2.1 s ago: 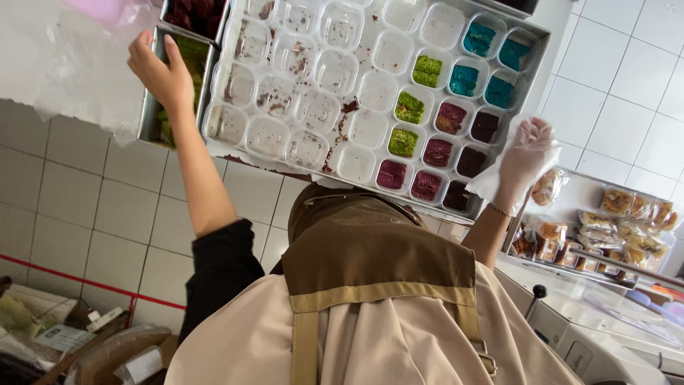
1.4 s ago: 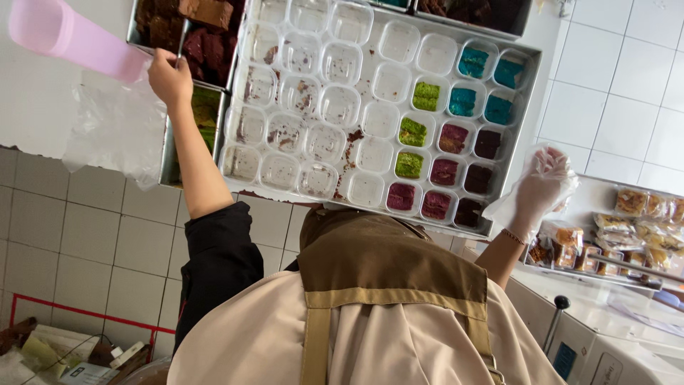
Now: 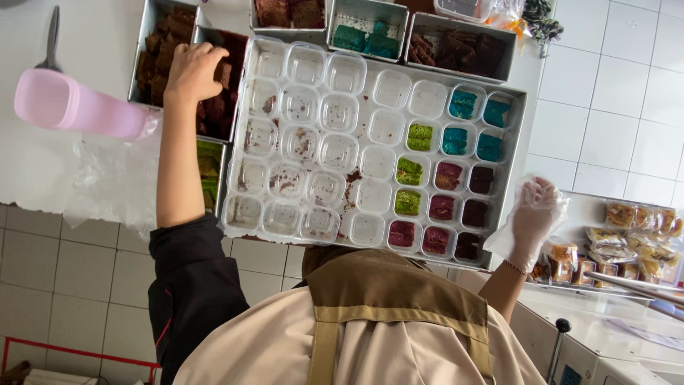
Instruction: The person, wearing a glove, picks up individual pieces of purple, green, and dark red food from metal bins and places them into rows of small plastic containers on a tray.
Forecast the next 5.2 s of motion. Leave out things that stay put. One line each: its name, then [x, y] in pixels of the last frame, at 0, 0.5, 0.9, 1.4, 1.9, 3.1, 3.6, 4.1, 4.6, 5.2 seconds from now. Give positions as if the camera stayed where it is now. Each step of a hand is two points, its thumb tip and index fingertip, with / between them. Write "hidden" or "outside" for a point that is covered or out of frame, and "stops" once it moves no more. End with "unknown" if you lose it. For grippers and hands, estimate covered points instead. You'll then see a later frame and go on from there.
metal tin of dark red cake: [219, 88] [219, 88] [219, 88] [221, 88] [209, 85] [419, 178] [400, 181] [386, 177] [313, 163] [343, 170]
dark red cake piece: hidden hidden hidden hidden hidden hidden [450, 231] [488, 188] [435, 96] [418, 102]
right hand: [528, 184]/[534, 180] [524, 184]/[531, 180] [524, 180]/[530, 174] [491, 152]/[499, 145] [497, 160]/[504, 152] [459, 193]/[480, 160] [428, 246]/[435, 223] [485, 188]/[479, 173] [437, 95]/[439, 96] [422, 103]/[424, 101]

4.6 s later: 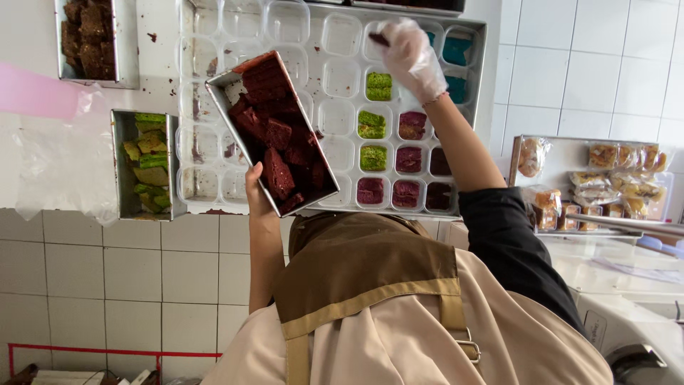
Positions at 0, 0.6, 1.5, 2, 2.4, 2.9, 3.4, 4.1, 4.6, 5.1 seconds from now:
metal tin of dark red cake: [274, 133] [298, 138] [313, 135] [265, 147] [259, 149] [265, 148] [274, 142] [303, 144] [311, 146] [314, 147]
dark red cake piece: [379, 40] [365, 50] [359, 69] stops
dark red cake piece: hidden hidden [319, 150] [361, 85] [346, 32] [328, 44] [337, 46] stops
left hand: [260, 165]/[275, 144] [278, 169]/[284, 142] [295, 164]/[296, 139] [251, 174]/[260, 160] [243, 180]/[257, 165] [249, 177]/[263, 161] [257, 174]/[265, 154] [282, 173]/[290, 146] [284, 175]/[294, 147] [291, 187]/[292, 155]
right hand: [384, 40]/[387, 41] [372, 51]/[374, 50] [332, 170]/[343, 145] [374, 86]/[378, 56] [361, 21]/[362, 16] [342, 27]/[341, 32] [351, 32]/[352, 35] [318, 191]/[294, 180] [299, 143]/[290, 136] [308, 205]/[296, 184]

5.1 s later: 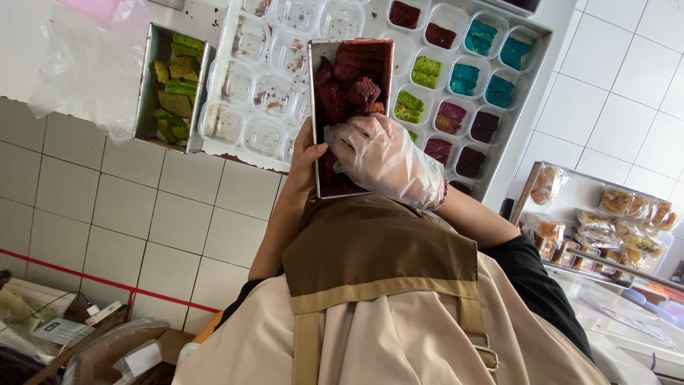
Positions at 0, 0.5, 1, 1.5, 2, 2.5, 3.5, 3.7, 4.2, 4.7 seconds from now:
metal tin of dark red cake: [351, 113] [353, 117] [333, 112] [287, 106] [287, 107] [289, 107] [287, 107] [259, 70] outside outside
dark red cake piece: hidden [337, 80] [370, 58] [388, 56] [386, 69] [392, 62] [385, 62] stops
left hand: [324, 145]/[329, 114] [336, 144]/[335, 121] [316, 137]/[319, 115] [274, 138]/[278, 113] [272, 139]/[277, 112] [274, 138]/[280, 112] [269, 137]/[276, 112] [239, 97]/[249, 83] outside outside
right hand: [342, 165]/[336, 141] [336, 113]/[348, 84] [383, 59]/[384, 37] [400, 48]/[400, 48] [403, 57]/[398, 66] [413, 55]/[410, 59] [398, 53]/[400, 52] [396, 49]/[394, 45] [419, 95]/[421, 85] [439, 110]/[443, 100]

